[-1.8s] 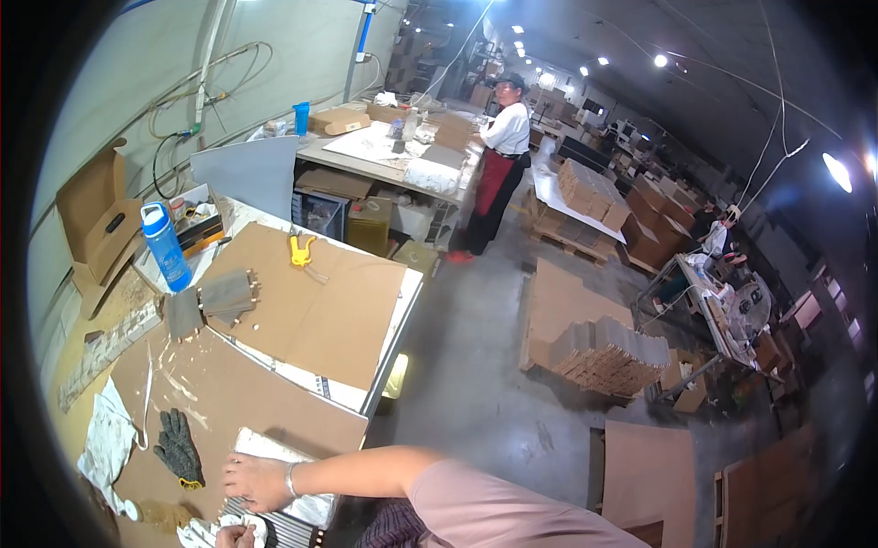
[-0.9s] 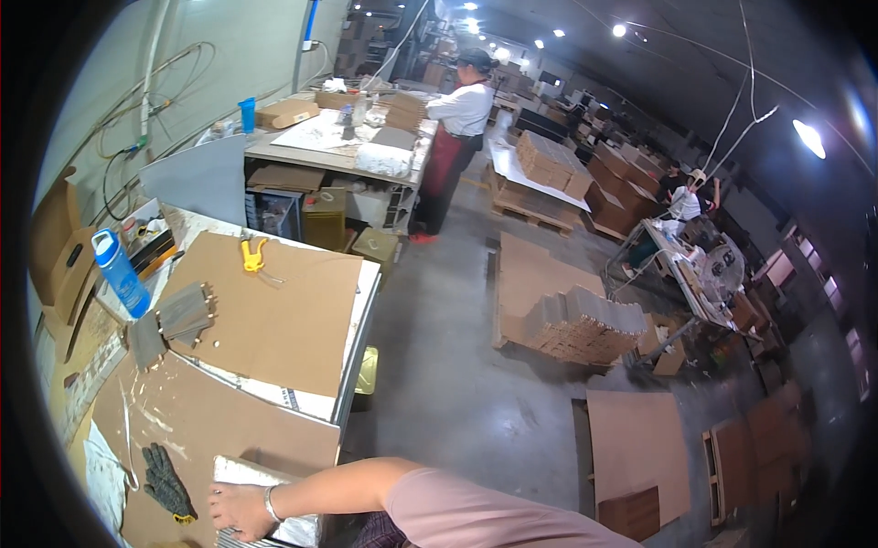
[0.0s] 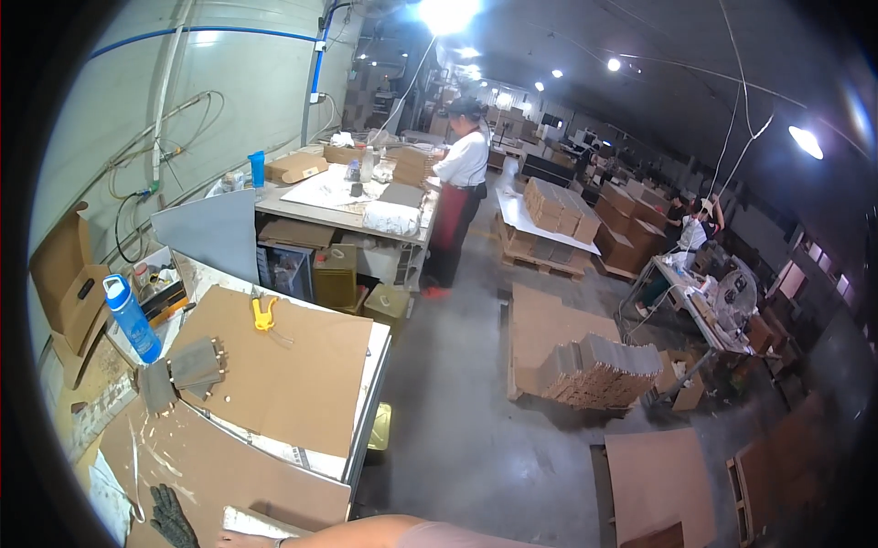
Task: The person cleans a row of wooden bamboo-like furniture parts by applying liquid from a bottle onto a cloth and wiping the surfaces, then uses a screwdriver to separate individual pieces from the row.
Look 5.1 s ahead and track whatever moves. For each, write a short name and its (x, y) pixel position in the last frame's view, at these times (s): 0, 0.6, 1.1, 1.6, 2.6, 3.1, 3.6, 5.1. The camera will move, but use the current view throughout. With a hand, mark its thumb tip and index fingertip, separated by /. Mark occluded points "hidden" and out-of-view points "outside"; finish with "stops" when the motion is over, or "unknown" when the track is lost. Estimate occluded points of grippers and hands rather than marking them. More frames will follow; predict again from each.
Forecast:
right hand: outside outside outside outside outside (240, 547)/(224, 547) outside outside

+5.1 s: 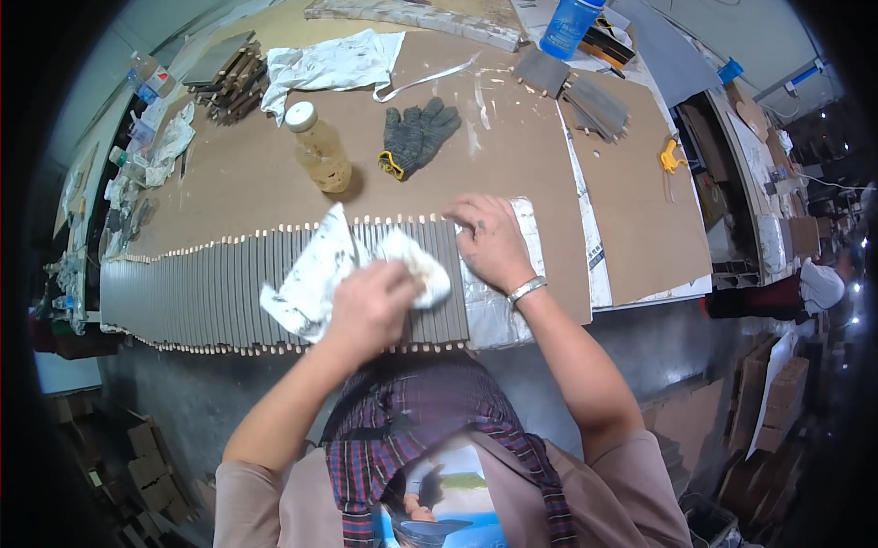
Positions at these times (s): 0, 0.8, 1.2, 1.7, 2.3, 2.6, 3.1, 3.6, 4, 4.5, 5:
stained white wiping cloth: (346, 274) (298, 271) (252, 263) (257, 267) (301, 268) (279, 313) (252, 285) (226, 305) (183, 318) (126, 352) (219, 301)
left hand: (396, 287)/(410, 280) (266, 260)/(286, 230) (234, 269)/(243, 253) (224, 256)/(233, 244) (242, 275)/(257, 252) (247, 317)/(250, 290) (268, 323)/(203, 282) (256, 337)/(235, 309) (178, 318)/(181, 306) (121, 373)/(121, 355) (194, 313)/(198, 287)
right hand: (469, 232)/(452, 217) (307, 244)/(312, 227) (266, 235)/(258, 194) (269, 215)/(274, 183) (333, 243)/(304, 176) (317, 324)/(313, 305) (280, 255)/(264, 250) (203, 276)/(208, 272) (388, 160)/(403, 134) (407, 193)/(435, 138) (306, 182)/(340, 124)

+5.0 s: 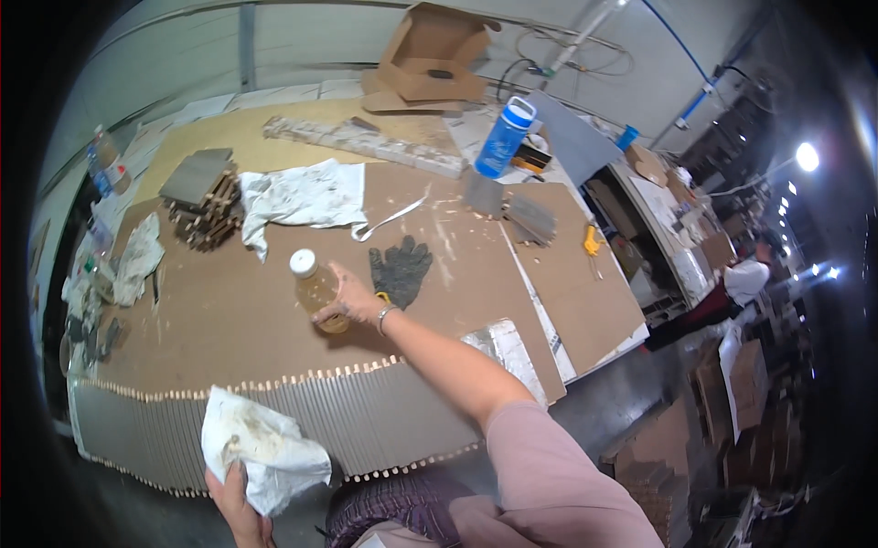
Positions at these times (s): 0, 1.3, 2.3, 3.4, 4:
stained white wiping cloth: (261, 445) (299, 415) (277, 404) (344, 408) (326, 421)
white-capped bottle of yellowish liquid: (318, 292) (312, 362) (308, 295) (300, 293) (300, 293)
left hand: (238, 459)/(229, 431) (291, 421)/(282, 384) (279, 418)/(260, 370) (389, 429)/(401, 394) (385, 429)/(378, 382)
right hand: (315, 323)/(333, 262) (324, 353)/(320, 332) (319, 298)/(309, 259) (434, 352)/(419, 345) (427, 354)/(419, 354)

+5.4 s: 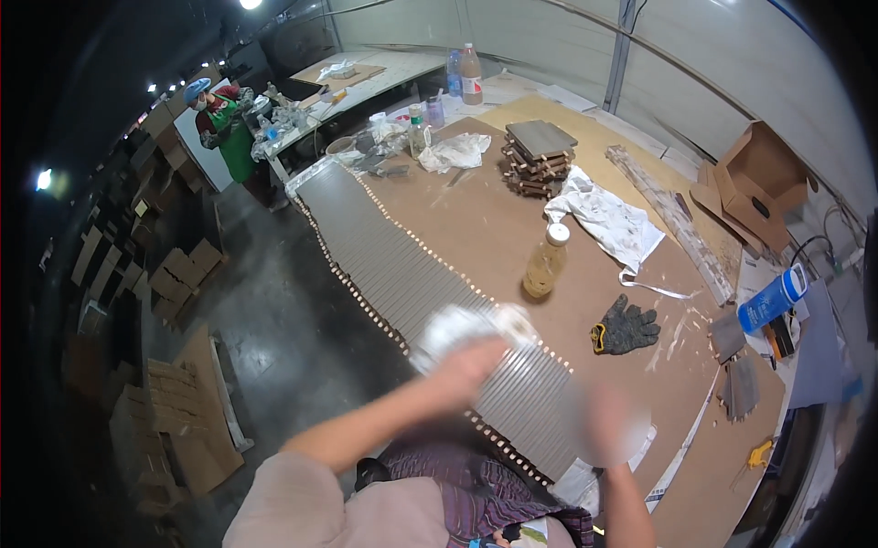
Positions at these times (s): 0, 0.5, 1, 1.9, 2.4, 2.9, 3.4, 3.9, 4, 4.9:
stained white wiping cloth: (469, 336) (466, 313) (513, 364) (498, 387) (542, 371) (558, 360) (472, 411) (376, 339) (359, 314) (257, 326)
left hand: (499, 381)/(515, 365) (477, 363)/(503, 345) (519, 404)/(544, 398) (511, 420)/(522, 421) (527, 399)/(541, 394) (535, 390)/(546, 386) (492, 437)/(498, 430) (373, 337)/(378, 328) (355, 327)/(362, 321) (237, 323)/(241, 325)
right hand: (588, 406)/(592, 384) (585, 396)/(586, 396) (580, 396)/(581, 392) (583, 392)/(583, 393) (571, 383)/(570, 391) (571, 380)/(569, 386) (598, 396)/(601, 389) (499, 308)/(505, 280) (477, 285)/(483, 262) (370, 187)/(382, 177)

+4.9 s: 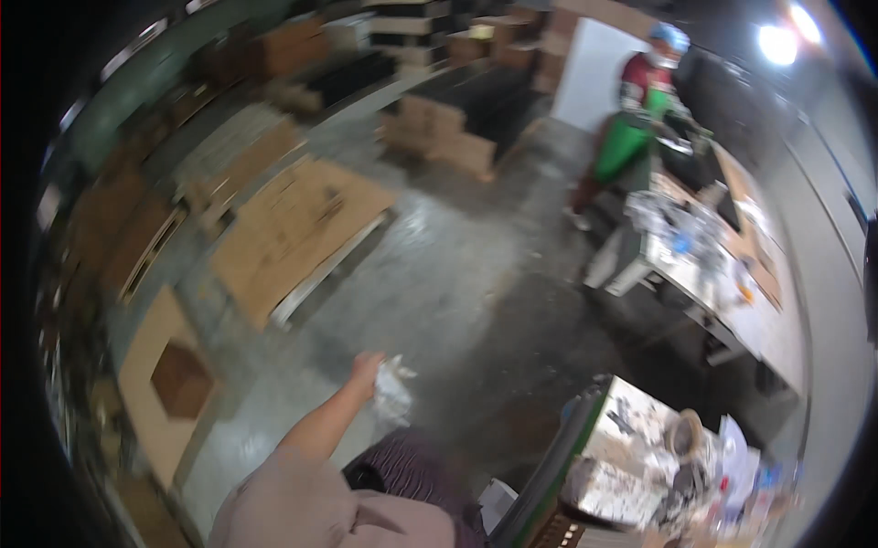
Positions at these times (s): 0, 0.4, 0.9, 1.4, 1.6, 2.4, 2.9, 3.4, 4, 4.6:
stained white wiping cloth: (392, 390) (361, 384) (328, 414) (338, 393) (302, 356) (239, 277) (469, 339) (593, 406) outside outside
left hand: (381, 353)/(383, 358) (335, 352)/(336, 357) (289, 402)/(295, 410) (300, 370)/(304, 382) (272, 326)/(268, 334) (214, 239)/(207, 250) (486, 321)/(480, 325) (610, 406)/(614, 405) outside (577, 545)/outside
right hand: outside (630, 434)/(645, 419) (612, 398)/(622, 380) (603, 393)/(611, 376) (606, 400)/(615, 382) (618, 447)/(628, 429) (565, 546)/(581, 534) (577, 534)/(597, 523) (531, 520)/(551, 504) (529, 524)/(549, 511)

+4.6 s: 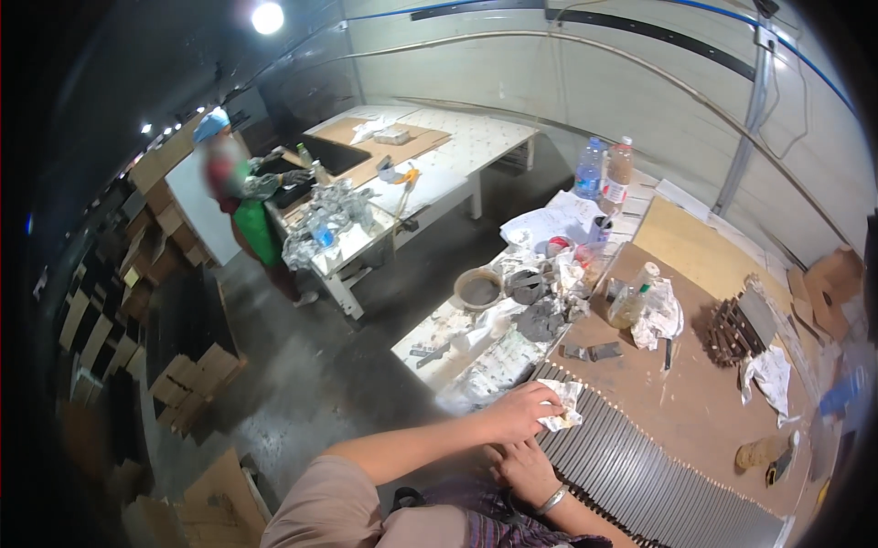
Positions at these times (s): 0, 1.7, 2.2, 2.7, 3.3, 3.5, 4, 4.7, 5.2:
stained white wiping cloth: (558, 404) (673, 501) (685, 500) (712, 529) (716, 518) (722, 517) (733, 524) (705, 522) (715, 514)
white-capped bottle of yellowish liquid: (763, 451) (763, 451) (763, 451) (763, 451) (763, 451) (763, 451) (763, 451) (755, 445) (779, 475)
left hand: (538, 426)/(558, 411) (680, 546)/(708, 529) (689, 540)/(718, 525) (714, 540)/(734, 528) (707, 538)/(730, 518) (706, 542)/(729, 524) (739, 516)/(739, 509) (704, 503)/(708, 493) (717, 495)/(722, 488)
right hand: (493, 468)/(485, 448) (733, 509)/(741, 497) (730, 507)/(737, 498) (735, 499)/(731, 501) (751, 493)/(740, 497) (751, 491)/(740, 495) (758, 481)/(753, 479) (741, 465)/(758, 431) (764, 484)/(777, 467)

